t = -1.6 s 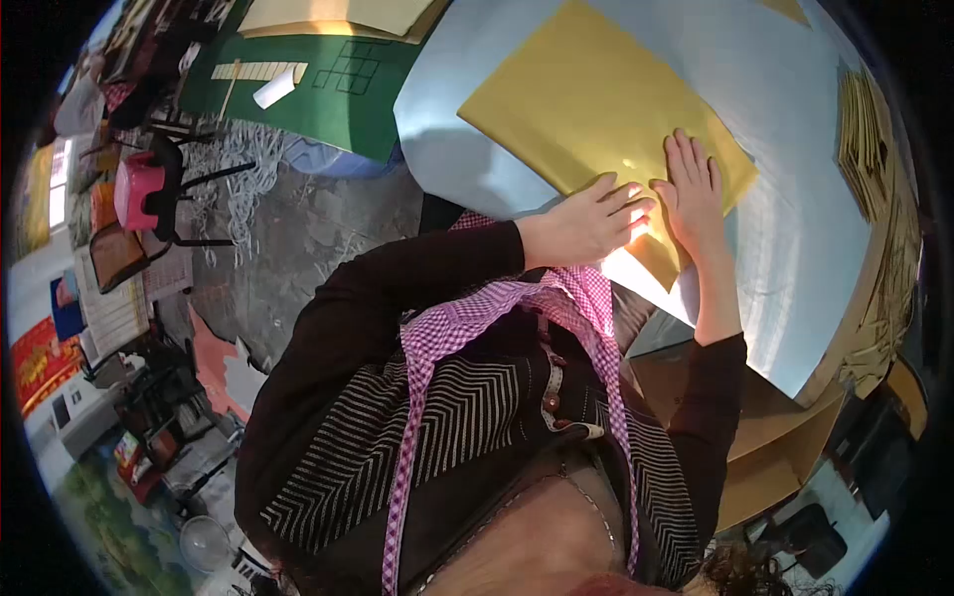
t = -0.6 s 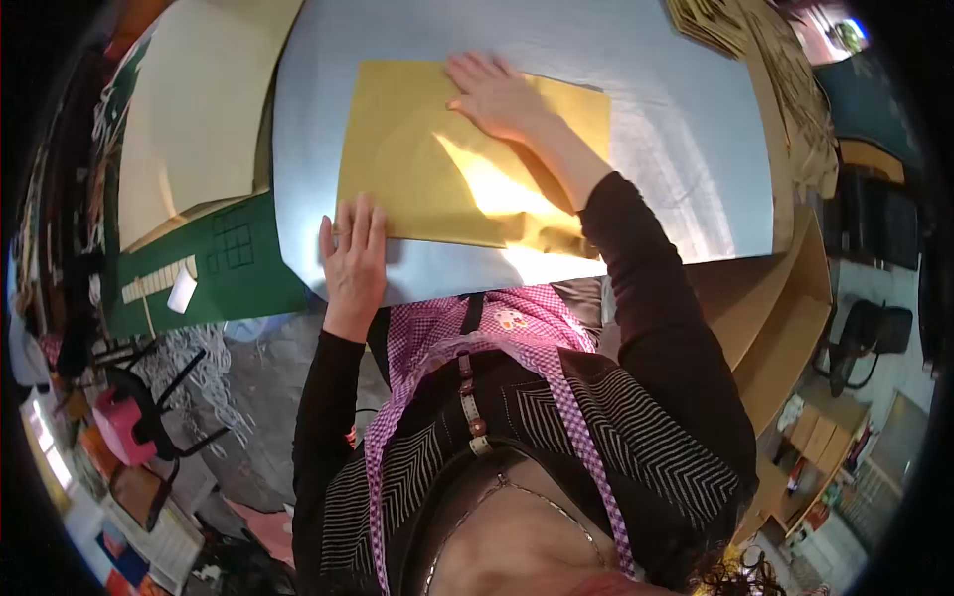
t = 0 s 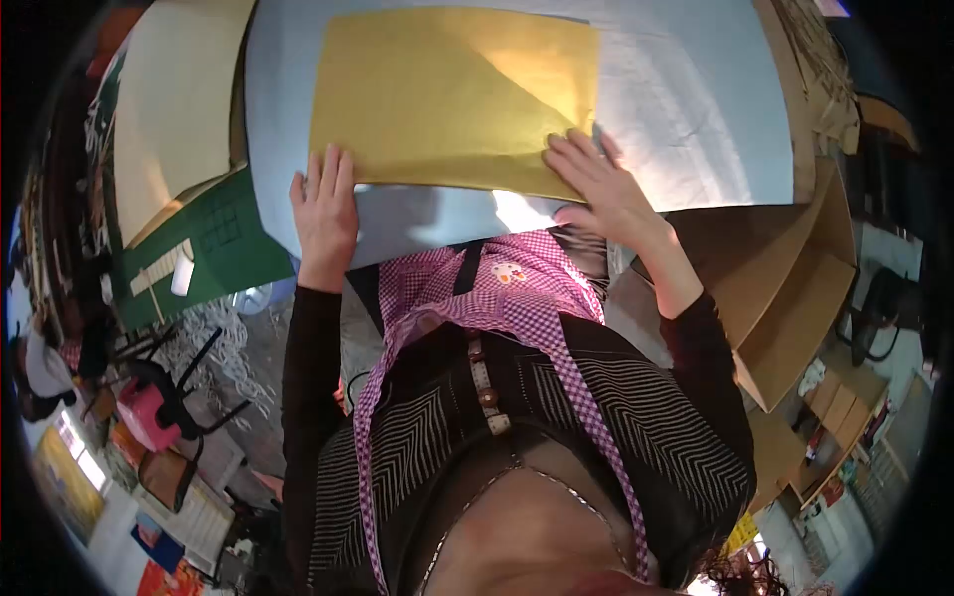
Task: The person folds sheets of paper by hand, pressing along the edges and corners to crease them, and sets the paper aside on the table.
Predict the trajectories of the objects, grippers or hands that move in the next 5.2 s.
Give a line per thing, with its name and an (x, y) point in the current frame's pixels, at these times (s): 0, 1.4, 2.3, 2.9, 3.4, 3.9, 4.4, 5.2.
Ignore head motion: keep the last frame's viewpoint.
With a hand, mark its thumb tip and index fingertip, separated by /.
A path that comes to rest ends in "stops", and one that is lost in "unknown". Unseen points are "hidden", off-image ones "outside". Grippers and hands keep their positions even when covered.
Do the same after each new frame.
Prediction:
folded gold paper sheet: (455, 101) (509, 139) (512, 167) (501, 98) (489, 91) (488, 84) (489, 90) (494, 94)
left hand: (339, 188)/(342, 153) (433, 197)/(452, 172) (417, 203)/(422, 186) (422, 187)/(415, 190) (419, 161)/(408, 181) (416, 167)/(407, 170) (414, 164)/(404, 179) (418, 168)/(396, 121)
right hand: (559, 211)/(549, 155) (659, 188)/(653, 170) (603, 172)/(601, 164) (608, 134)/(608, 131) (607, 119)/(608, 116) (610, 119)/(612, 124) stops

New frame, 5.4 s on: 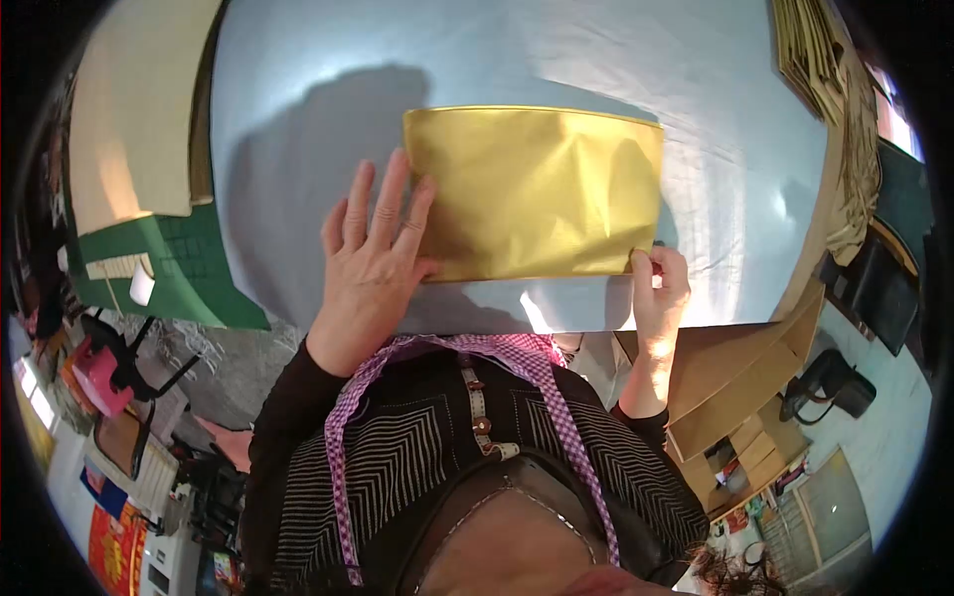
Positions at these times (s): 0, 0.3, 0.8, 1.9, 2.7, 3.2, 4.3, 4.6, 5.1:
folded gold paper sheet: (534, 194) (536, 194) (537, 193) (529, 186) (523, 192) (508, 190) (526, 206) (526, 213) (531, 221)
left hand: (421, 265)/(425, 181) (424, 260)/(426, 145) (425, 265)/(427, 146) (439, 257)/(428, 145) (432, 212)/(423, 156) (538, 323)/(528, 274) (441, 312)/(409, 283) (427, 286)/(417, 279) (441, 284)/(437, 273)
right hand: (639, 255)/(644, 254) (641, 255)/(646, 255) (644, 251)/(646, 252) (607, 146)/(650, 104) (549, 261)/(563, 209) (554, 257)/(557, 207) (478, 307)/(488, 258) unknown

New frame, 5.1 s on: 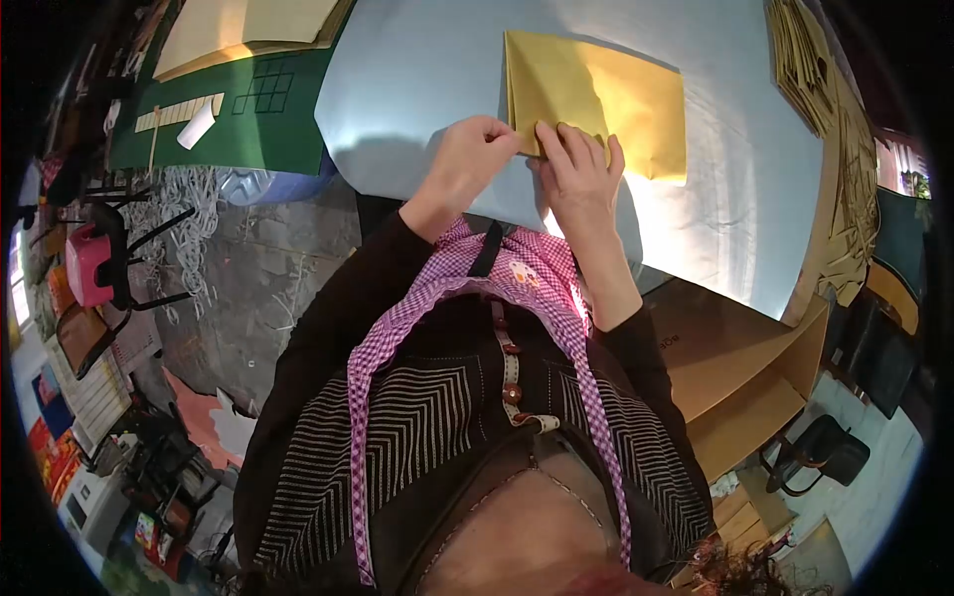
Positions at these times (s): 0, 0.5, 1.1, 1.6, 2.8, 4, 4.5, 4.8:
folded gold paper sheet: (599, 101) (618, 93) (678, 190) (685, 211) (670, 207) (558, 82) stops
left hand: (516, 142)/(510, 145) (556, 128)/(561, 112) (702, 143)/(709, 132) (726, 159)/(752, 149) (696, 150)/(706, 137) (496, 164)/(499, 154) (493, 161)/(516, 143) (490, 159)/(517, 142)
right hand: (547, 165)/(544, 127) (589, 142)/(585, 118) (694, 152)/(698, 131) (699, 165)/(701, 143) (742, 167)/(735, 150) (631, 171)/(630, 158) (619, 191)/(623, 176) (605, 178)/(610, 128)

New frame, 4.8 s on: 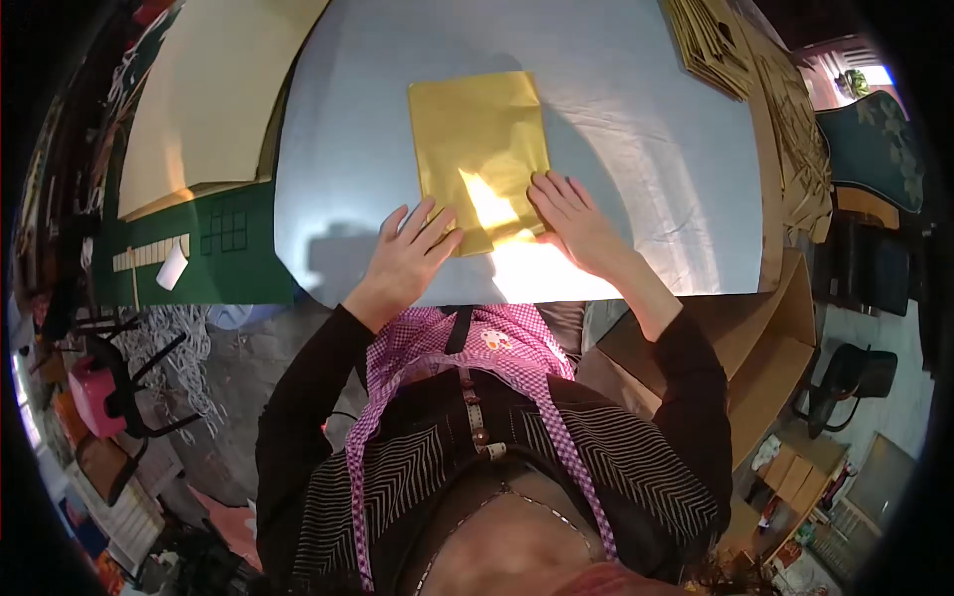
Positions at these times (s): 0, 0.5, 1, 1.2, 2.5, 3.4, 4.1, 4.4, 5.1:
folded gold paper sheet: (480, 161) (485, 171) (485, 128) (490, 170) (494, 144) (527, 220) (557, 190) (578, 185) (808, 34)
left hand: (435, 255)/(455, 233) (439, 252)/(451, 231) (436, 255)/(449, 231) (435, 254)/(446, 231) (442, 214)/(459, 201) (599, 218)/(613, 209) (488, 56)/(499, 62) (517, 65)/(523, 69) (640, 70)/(628, 65)
right hand: (543, 237)/(534, 191) (517, 103)/(525, 68) (432, 185)/(404, 148) (415, 113)/(399, 79) (572, 207)/(562, 179) (600, 219)/(610, 220) (703, 271)/(690, 248) (706, 256)/(696, 235) (840, 60)/(841, 50)

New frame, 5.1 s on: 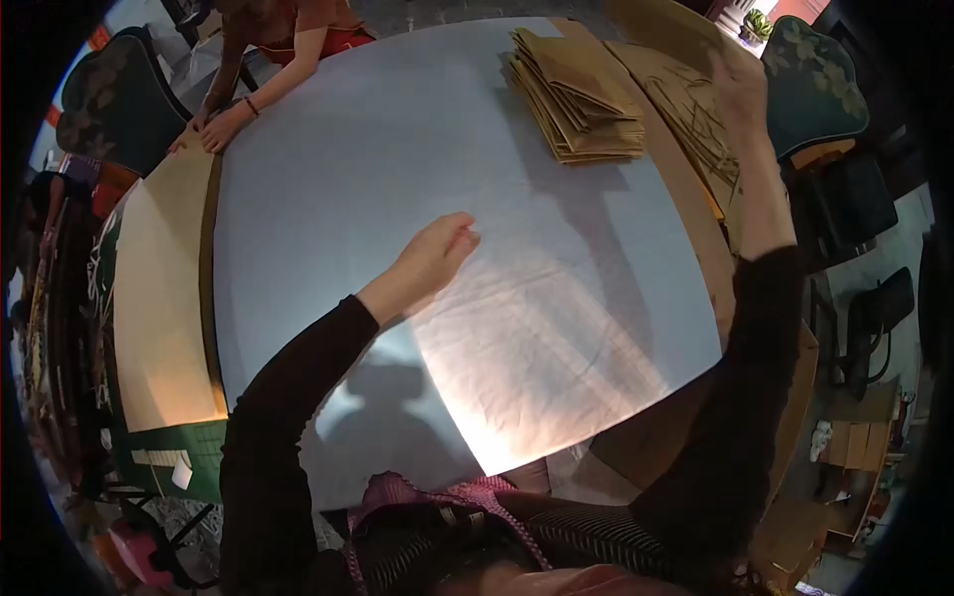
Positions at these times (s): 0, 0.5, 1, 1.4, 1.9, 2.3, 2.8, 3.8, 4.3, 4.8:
folded gold paper sheet: (668, 30) (569, 62) (580, 70) stops
left hand: (473, 235)/(468, 227) (536, 124)/(527, 132) (545, 82)/(527, 92) (521, 176)/(507, 159) (407, 446)/(403, 414) (394, 468)/(386, 446) (273, 465)/(259, 456) (237, 450)/(235, 442) (233, 446)/(229, 437) (221, 431)/(216, 422)
right hand: (710, 42)/(705, 26) (599, 97)/(585, 82) (608, 106)/(590, 83) (637, 100)/(633, 85) (637, 245)/(643, 223) (532, 297)/(537, 265) (316, 457)/(291, 436) outside (304, 474)/(293, 480) (311, 461)/(305, 469)

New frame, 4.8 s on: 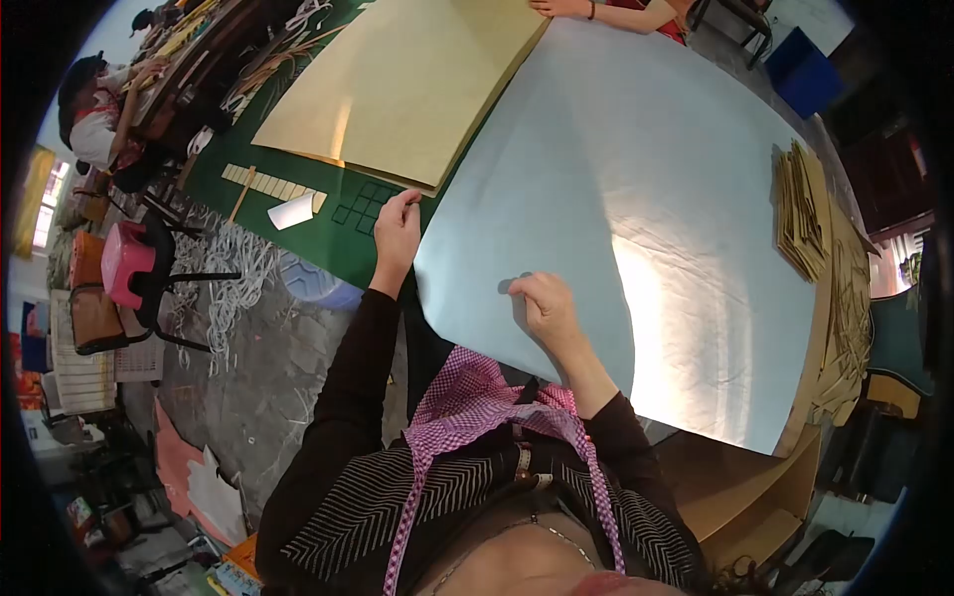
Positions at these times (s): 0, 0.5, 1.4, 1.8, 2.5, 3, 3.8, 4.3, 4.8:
left hand: (413, 203)/(414, 192) (410, 202)/(409, 192) (415, 183)/(417, 159) (413, 178)/(416, 157) (414, 179)/(414, 163) (414, 178)/(415, 162) (414, 176)/(414, 161) (411, 158)/(410, 151) (402, 145)/(400, 149)
right hand: (526, 290)/(514, 292) (525, 293)/(514, 291) (535, 289)/(518, 286) (535, 290)/(519, 287) (536, 288)/(519, 286) (536, 289)/(518, 286) (537, 291)/(518, 286) (536, 280)/(520, 276) (444, 143)/(457, 133)

